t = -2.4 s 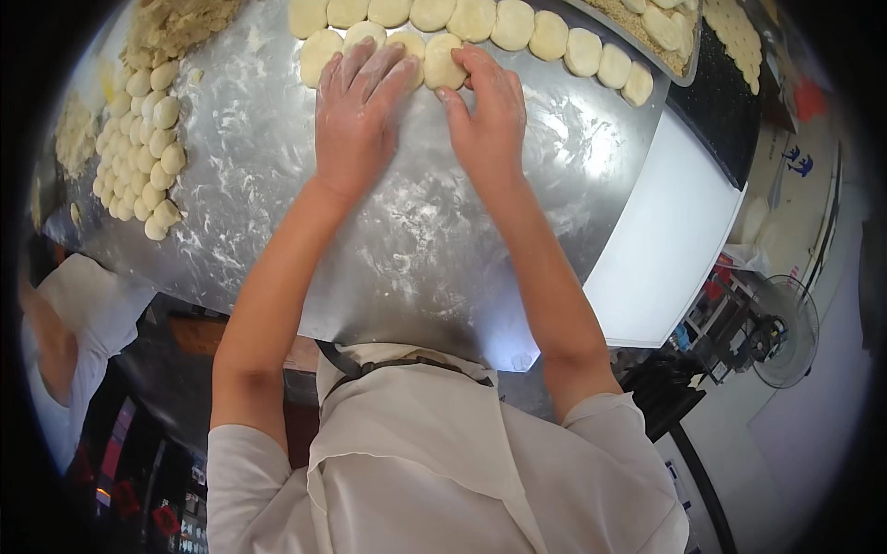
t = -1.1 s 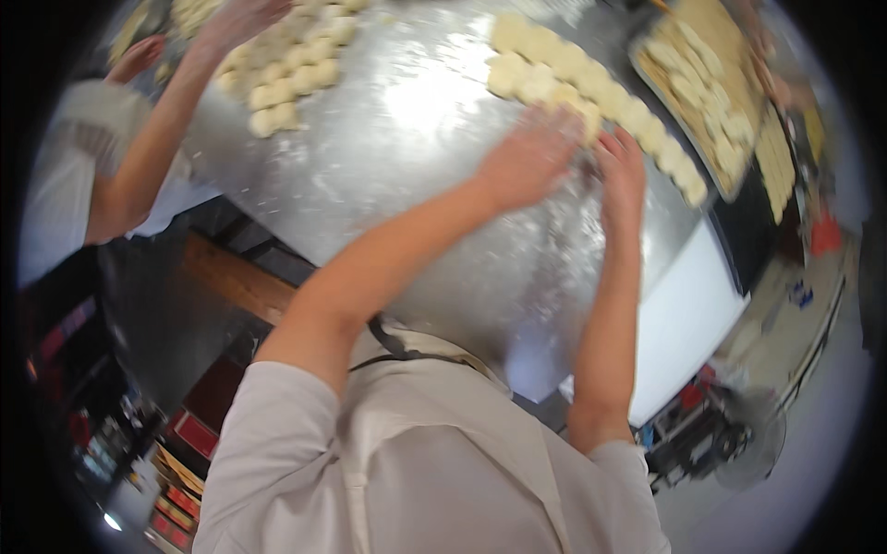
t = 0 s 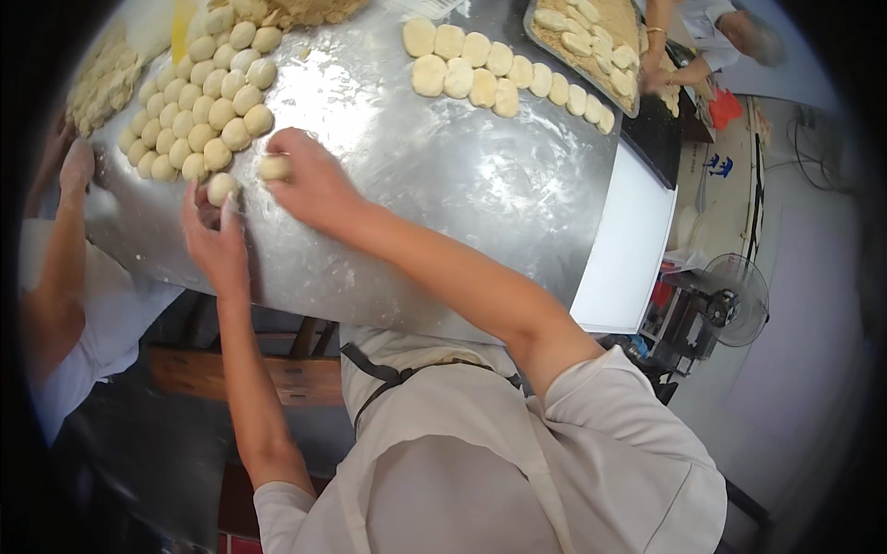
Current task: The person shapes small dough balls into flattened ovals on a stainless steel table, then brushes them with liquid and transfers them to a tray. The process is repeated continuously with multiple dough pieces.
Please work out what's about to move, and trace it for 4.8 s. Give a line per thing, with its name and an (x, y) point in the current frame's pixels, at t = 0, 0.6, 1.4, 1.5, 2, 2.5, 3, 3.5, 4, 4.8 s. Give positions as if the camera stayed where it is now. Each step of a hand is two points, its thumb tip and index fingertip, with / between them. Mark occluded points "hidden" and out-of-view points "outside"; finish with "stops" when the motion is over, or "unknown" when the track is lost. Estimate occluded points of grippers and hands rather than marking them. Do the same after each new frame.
small dough piece: (274, 168) (464, 209) (513, 235) (507, 243) (508, 242) (509, 242) (507, 254) (503, 261) (486, 251) (546, 188)
small dough piece: (222, 190) (389, 217) (419, 235) (420, 245) (422, 246) (425, 247) (417, 250) (416, 248) (426, 251) (427, 228)
left hand: (227, 196)/(203, 182) (390, 229)/(394, 197) (422, 250)/(422, 220) (414, 256)/(422, 228) (436, 203)/(435, 171) (417, 253)/(411, 233) (417, 257)/(413, 215) (417, 258)/(415, 220) (444, 205)/(450, 170) (426, 235)/(415, 223)
right hand: (274, 183)/(271, 150) (447, 224)/(450, 189) (499, 240)/(503, 221) (493, 251)/(496, 230) (464, 204)/(474, 199) (500, 233)/(513, 221) (496, 263)/(520, 235) (485, 266)/(501, 243) (486, 213)/(492, 214) (534, 190)/(546, 182)

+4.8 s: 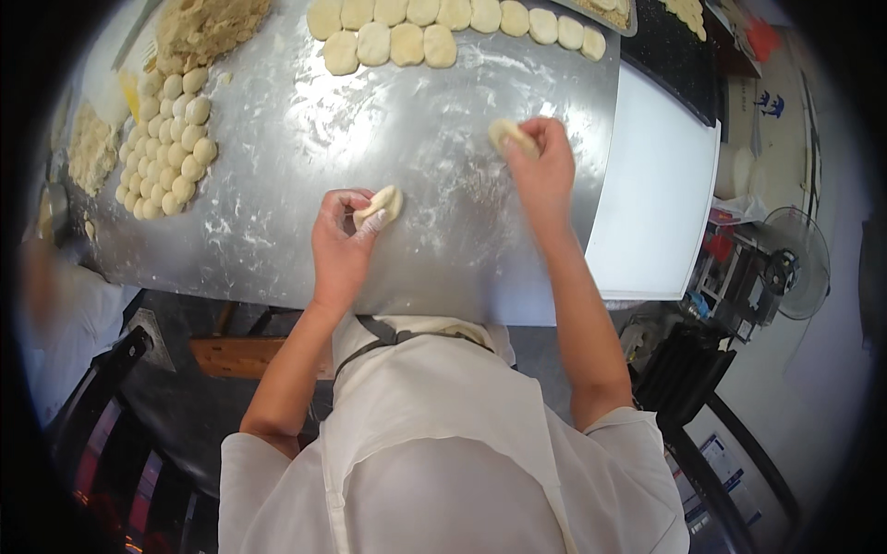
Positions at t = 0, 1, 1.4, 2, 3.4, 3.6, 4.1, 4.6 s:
small dough piece: (511, 138) (472, 46) stops
small dough piece: (380, 208) (499, 58) (517, 65) (504, 54) hidden hidden hidden hidden
large bunch of dough balls: (161, 163) (161, 163) (161, 163) (161, 163) (182, 162) (187, 173) (218, 193) (299, 174)
left hand: (380, 214)/(365, 205) (490, 82)/(490, 62) (491, 122)/(474, 83) (509, 128)/(499, 76) (115, 186)/(118, 171) (114, 185)/(119, 169) (176, 213)/(166, 203) (143, 150)/(137, 140)
right hand: (507, 143)/(522, 131) (531, 83)/(537, 69) (537, 79)/(540, 61) (535, 64)/(533, 43) (125, 143)/(125, 138) (128, 169)/(132, 160) (176, 200)/(178, 190) (135, 102)/(133, 92)

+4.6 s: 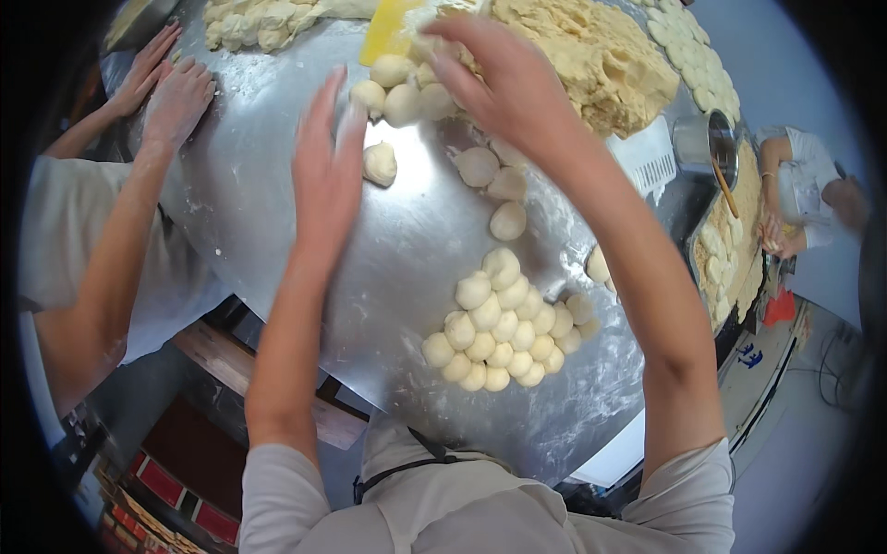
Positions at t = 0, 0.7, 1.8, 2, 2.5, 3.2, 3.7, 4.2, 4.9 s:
small bunch of dough balls: (409, 91) (466, 179) (475, 192) stops
small dough piece: hidden hidden (579, 402) (577, 394) (568, 409) (564, 415) stops
small dough piece: hidden hidden (524, 350) (521, 359) (518, 366) (527, 385) (525, 385) (524, 385) (530, 379)
left hand: (354, 109)/(343, 75) (420, 191)/(410, 146) (532, 368)/(553, 345) (530, 393)/(558, 375) (524, 396)/(550, 378) (529, 406)/(554, 391) (569, 379)/(585, 360) (530, 402)/(543, 391) (527, 409)/(556, 388)
right hand: (435, 57)/(433, 33) (523, 149)/(536, 130) (572, 413)/(591, 398) (567, 401)/(589, 387) (562, 415)/(580, 404) (557, 419)/(570, 409) (573, 387)/(581, 384) (565, 421)/(578, 415) (552, 420)/(576, 410)

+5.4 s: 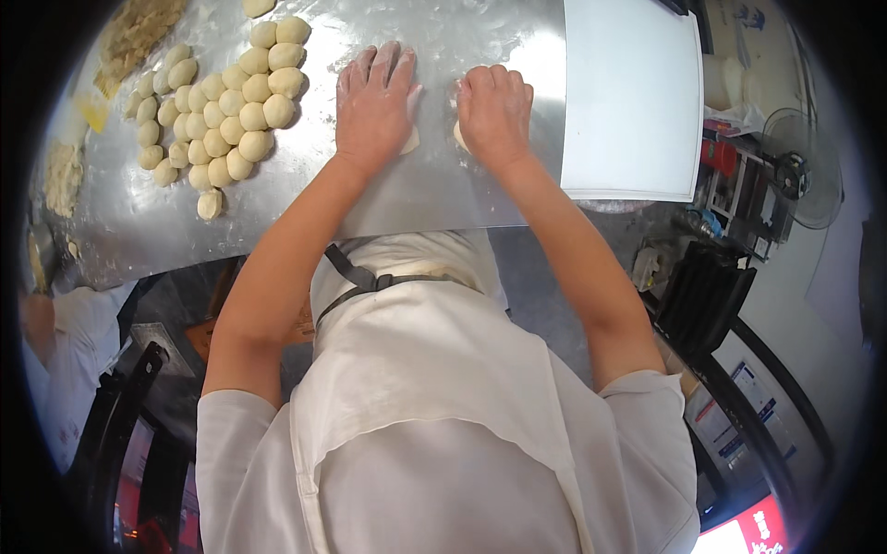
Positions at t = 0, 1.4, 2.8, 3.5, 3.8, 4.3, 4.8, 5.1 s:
small dough piece: (462, 136) (487, 12) (472, 24) outside outside outside stops
small dough piece: (410, 140) (388, 143) (388, 143) (388, 143) (388, 143) (388, 143) (388, 143) (391, 137)
left hand: (414, 84)/(410, 47) (447, 25)/(441, 6) (367, 54)/(364, 36) (373, 65)/(379, 35) (371, 69)/(378, 39) (372, 69)/(378, 38) (355, 79)/(355, 55) (362, 159)/(357, 130)
right hand: (453, 84)/(466, 82) (507, 42)/(515, 13) outside outside outside outside (454, 54)/(456, 33) (405, 119)/(406, 92)

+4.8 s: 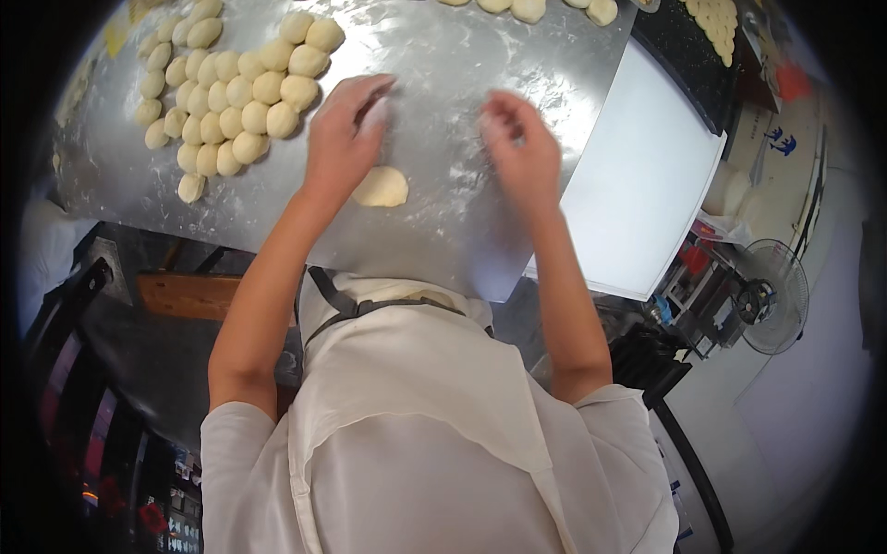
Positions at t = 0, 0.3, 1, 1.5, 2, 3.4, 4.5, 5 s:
small dough piece: (380, 187) (386, 185) (398, 173) (521, 73) (565, 37) (564, 18) hidden hidden
small dough piece: hidden hidden hidden hidden hidden (476, 97) (476, 178) (477, 204)
small dough piece: hidden hidden hidden hidden hidden (375, 2) (402, 177) (387, 192)
left hand: (374, 109)/(384, 84) (351, 191)/(356, 161) (335, 173)/(344, 153) (338, 174)/(352, 155) (331, 194)/(346, 166) (364, 18)/outside (408, 189)/(410, 153) (384, 201)/(385, 166)
right hand: (480, 121)/(492, 97) (406, 169)/(417, 142) (414, 172)/(426, 155) (513, 96)/(569, 79) (545, 41)/(588, 29) (472, 99)/(488, 87) (471, 190)/(479, 172) (486, 204)/(486, 183)

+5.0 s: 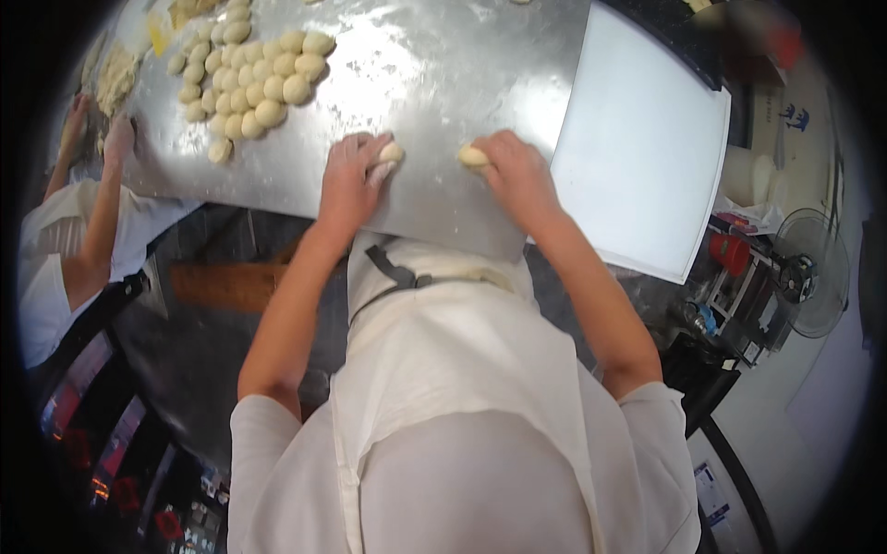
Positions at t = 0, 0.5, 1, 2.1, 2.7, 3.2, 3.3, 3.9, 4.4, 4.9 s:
small dough piece: (389, 154) (404, 158) (399, 158) (387, 162) (378, 166) (380, 171) (382, 172) (379, 180) (393, 175) (387, 172)
left hand: (387, 164)/(385, 130) (406, 102)/(399, 71) (388, 167)/(384, 143) (377, 155)/(387, 134) (363, 172)/(376, 145) (361, 169)/(364, 145) (366, 165)/(370, 143) (359, 177)/(369, 160) (366, 187)/(378, 165) (323, 162)/(329, 140)
right hand: (485, 160)/(481, 136) (437, 117)/(451, 107) (476, 161)/(488, 147) (405, 158)/(407, 141) (408, 175)/(405, 155) (399, 162)/(396, 147) (392, 159)/(388, 145) (390, 187)/(397, 164) (393, 192)/(395, 161) (389, 125)/(402, 116)

